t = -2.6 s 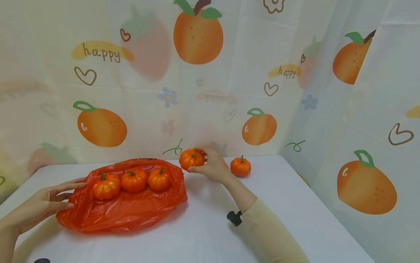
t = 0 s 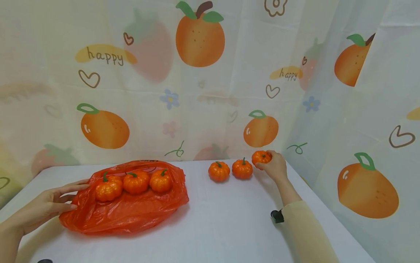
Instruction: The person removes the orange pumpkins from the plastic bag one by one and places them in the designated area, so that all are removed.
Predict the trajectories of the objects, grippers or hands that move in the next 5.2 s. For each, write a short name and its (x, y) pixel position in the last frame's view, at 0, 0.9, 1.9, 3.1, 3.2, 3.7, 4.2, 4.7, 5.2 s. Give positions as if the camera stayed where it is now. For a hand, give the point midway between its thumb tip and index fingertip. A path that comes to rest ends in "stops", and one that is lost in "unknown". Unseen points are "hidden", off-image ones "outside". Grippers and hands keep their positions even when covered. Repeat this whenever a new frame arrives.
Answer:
small orange pumpkin: (261, 159) (264, 166) (263, 169) stops
right hand: (258, 157) (261, 164) (259, 166) (258, 158) (258, 156) (253, 151) (237, 144) (214, 139) (187, 147)

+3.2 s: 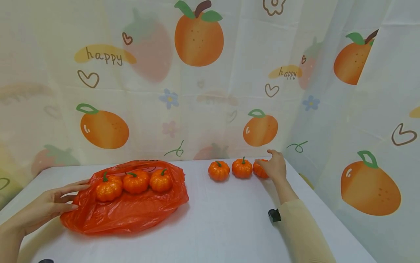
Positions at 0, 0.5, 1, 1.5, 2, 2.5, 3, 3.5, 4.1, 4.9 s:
right hand: (258, 156) (252, 150) (237, 143) (213, 138) (186, 146) (173, 156) (159, 160) (134, 169) (112, 175) (103, 184)

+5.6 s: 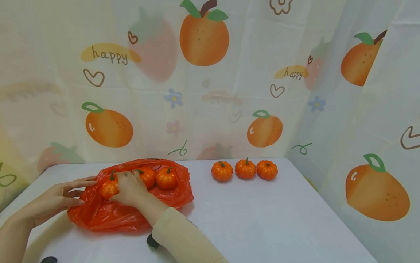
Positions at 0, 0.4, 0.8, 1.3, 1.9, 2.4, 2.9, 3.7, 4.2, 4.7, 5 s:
speckled orange pumpkin with a long stem: (112, 187) (111, 188) (111, 189) (111, 189) (116, 184) (131, 176) (143, 171) (165, 159) (179, 161) (193, 163) (206, 167)
right hand: (109, 186) (112, 188) (111, 188) (111, 188) (117, 182) (130, 174) (142, 168) (164, 159) (178, 160) (192, 162) (204, 165)

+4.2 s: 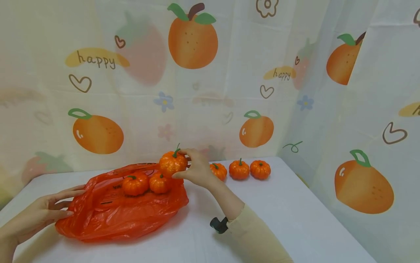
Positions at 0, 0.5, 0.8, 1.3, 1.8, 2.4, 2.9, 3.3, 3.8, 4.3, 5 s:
speckled orange pumpkin with a long stem: (173, 165) (186, 166) (200, 169) (215, 175) (223, 185) (227, 193) stops
right hand: (171, 164) (185, 165) (197, 168) (213, 174) (222, 182) (226, 190) (225, 192) (226, 192) (225, 188) (225, 180) (211, 169)

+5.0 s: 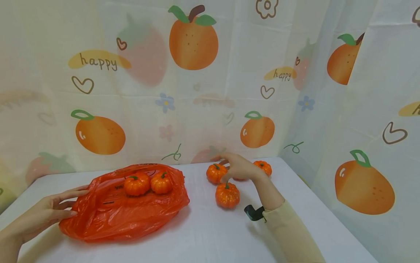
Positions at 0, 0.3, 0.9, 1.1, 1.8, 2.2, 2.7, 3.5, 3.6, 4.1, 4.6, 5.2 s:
smooth orange pumpkin with a curved stem: (137, 185) (137, 185) (137, 185) (137, 185) (137, 185) (137, 185) (137, 185) (137, 185) (137, 185) (133, 186) (129, 187) (128, 187)
right hand: (212, 169) (204, 167) (183, 162) (176, 162) (144, 166) (133, 170) (127, 174) (129, 179) (129, 179) (130, 184) (131, 184) (127, 183)

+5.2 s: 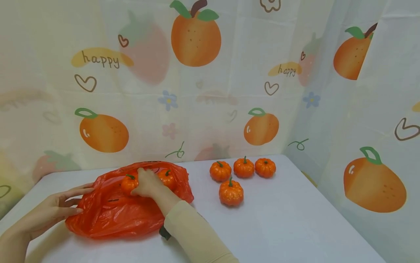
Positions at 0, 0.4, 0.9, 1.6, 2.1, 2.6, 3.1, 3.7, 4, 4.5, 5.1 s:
smooth orange pumpkin with a curved stem: (132, 185) (132, 186) (141, 183) (184, 168) (213, 164) (229, 164) (241, 167) (250, 175) (252, 179) (254, 184) (254, 188)
right hand: (131, 181) (131, 182) (140, 180) (184, 166) (212, 162) (228, 162) (239, 164) (248, 173) (251, 176) (253, 182) (252, 186)

